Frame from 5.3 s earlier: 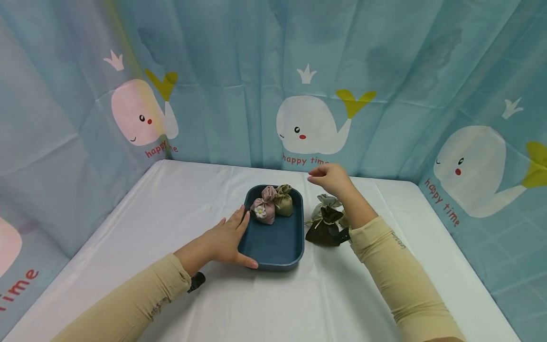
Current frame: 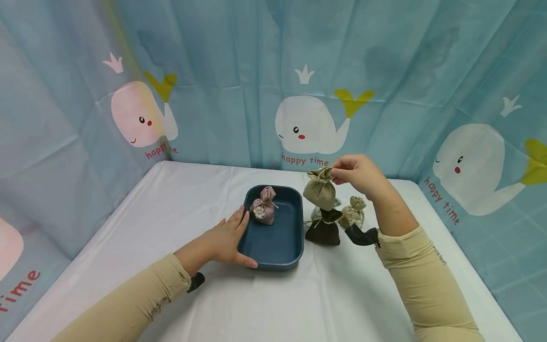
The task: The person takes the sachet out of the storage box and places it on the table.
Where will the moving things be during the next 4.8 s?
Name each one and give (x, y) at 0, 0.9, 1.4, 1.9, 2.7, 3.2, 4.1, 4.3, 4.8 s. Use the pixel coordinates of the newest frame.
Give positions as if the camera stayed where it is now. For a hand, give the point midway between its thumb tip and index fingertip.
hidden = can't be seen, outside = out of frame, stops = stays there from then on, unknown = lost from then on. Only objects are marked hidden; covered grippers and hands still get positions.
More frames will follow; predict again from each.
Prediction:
olive green drawstring sachet: (320, 190) (353, 203) (363, 213) (360, 223) (356, 229) stops
right hand: (327, 173) (364, 186) (375, 197) (370, 209) (364, 216) (359, 219) (357, 221) (359, 218) (359, 212)

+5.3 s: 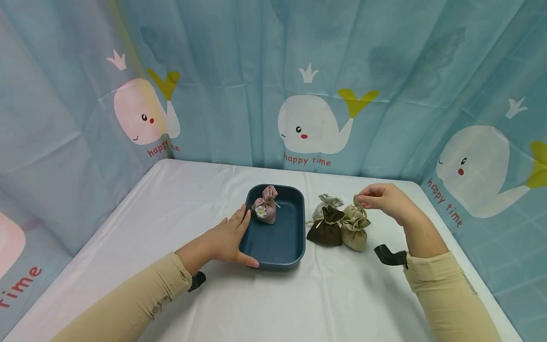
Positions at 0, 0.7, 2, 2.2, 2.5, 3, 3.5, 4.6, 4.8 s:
pink sachet with white flower: (266, 208) (266, 208) (266, 208) (266, 208) (266, 208) (266, 208) (265, 207) (274, 196) (281, 191)
right hand: (354, 200) (335, 185) (283, 183) (279, 184) (274, 187) (270, 192) (267, 197) (273, 184) (281, 177)

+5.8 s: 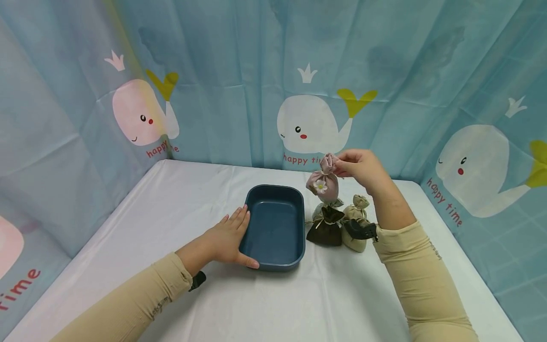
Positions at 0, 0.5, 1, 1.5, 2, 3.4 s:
pink sachet with white flower: (323, 181) (341, 181) (363, 185) (390, 191) (393, 206) hidden
right hand: (329, 162) (350, 162) (374, 164) (402, 172) (407, 189) unknown

